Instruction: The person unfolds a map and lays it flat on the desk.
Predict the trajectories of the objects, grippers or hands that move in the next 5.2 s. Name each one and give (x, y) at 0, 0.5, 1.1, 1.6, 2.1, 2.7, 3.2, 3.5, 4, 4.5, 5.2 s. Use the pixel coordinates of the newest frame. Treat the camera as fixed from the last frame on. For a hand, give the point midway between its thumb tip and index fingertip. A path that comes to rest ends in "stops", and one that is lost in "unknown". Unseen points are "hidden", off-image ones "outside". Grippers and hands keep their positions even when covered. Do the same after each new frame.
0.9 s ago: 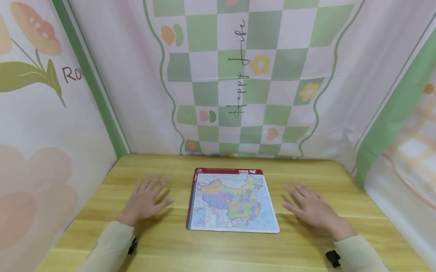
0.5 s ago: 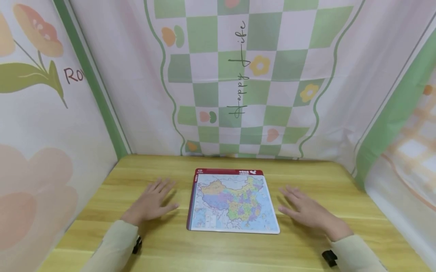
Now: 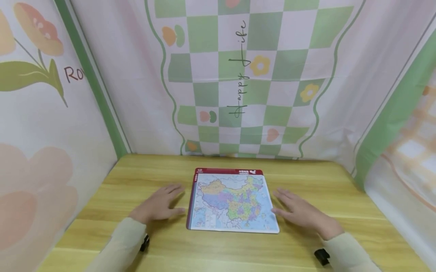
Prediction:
left hand: (194, 199) (202, 199) (204, 202) (204, 206) (208, 210) (212, 218) (215, 221) (215, 220) (205, 199) (201, 195) (202, 195)
right hand: (282, 200) (274, 206) (272, 209) (272, 208) (273, 203) (273, 196) (271, 191) (272, 189) (279, 195) (284, 207) (285, 209)

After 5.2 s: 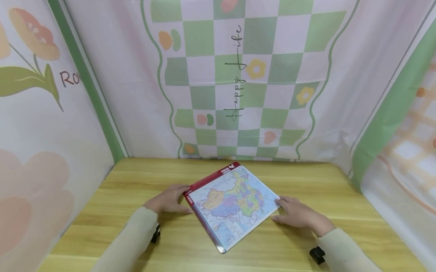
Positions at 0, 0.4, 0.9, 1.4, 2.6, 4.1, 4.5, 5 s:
left hand: (200, 198) (200, 200) (200, 204) (199, 209) (198, 222) (207, 193) (206, 196) (204, 201)
right hand: (283, 209) (283, 205) (281, 199) (280, 195) (271, 190) (272, 213) (271, 212) (270, 208)

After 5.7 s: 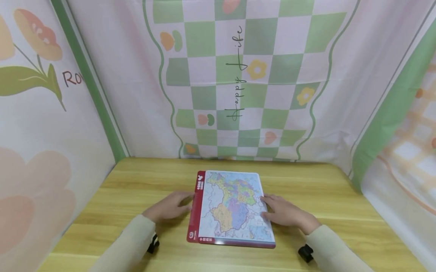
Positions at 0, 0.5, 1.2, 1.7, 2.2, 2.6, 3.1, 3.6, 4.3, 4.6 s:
right hand: (269, 205) (272, 198) (273, 200) (272, 199) (271, 200) (272, 200) (273, 199) (274, 195) (277, 192) (281, 191)

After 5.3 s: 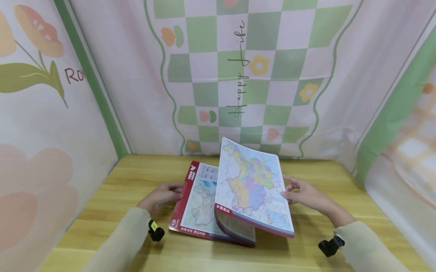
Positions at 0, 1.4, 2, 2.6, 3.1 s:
left hand: (192, 191) (165, 186) (154, 186) (147, 187) (141, 188)
right hand: (290, 183) (313, 185) (321, 190) (329, 193) (334, 197)

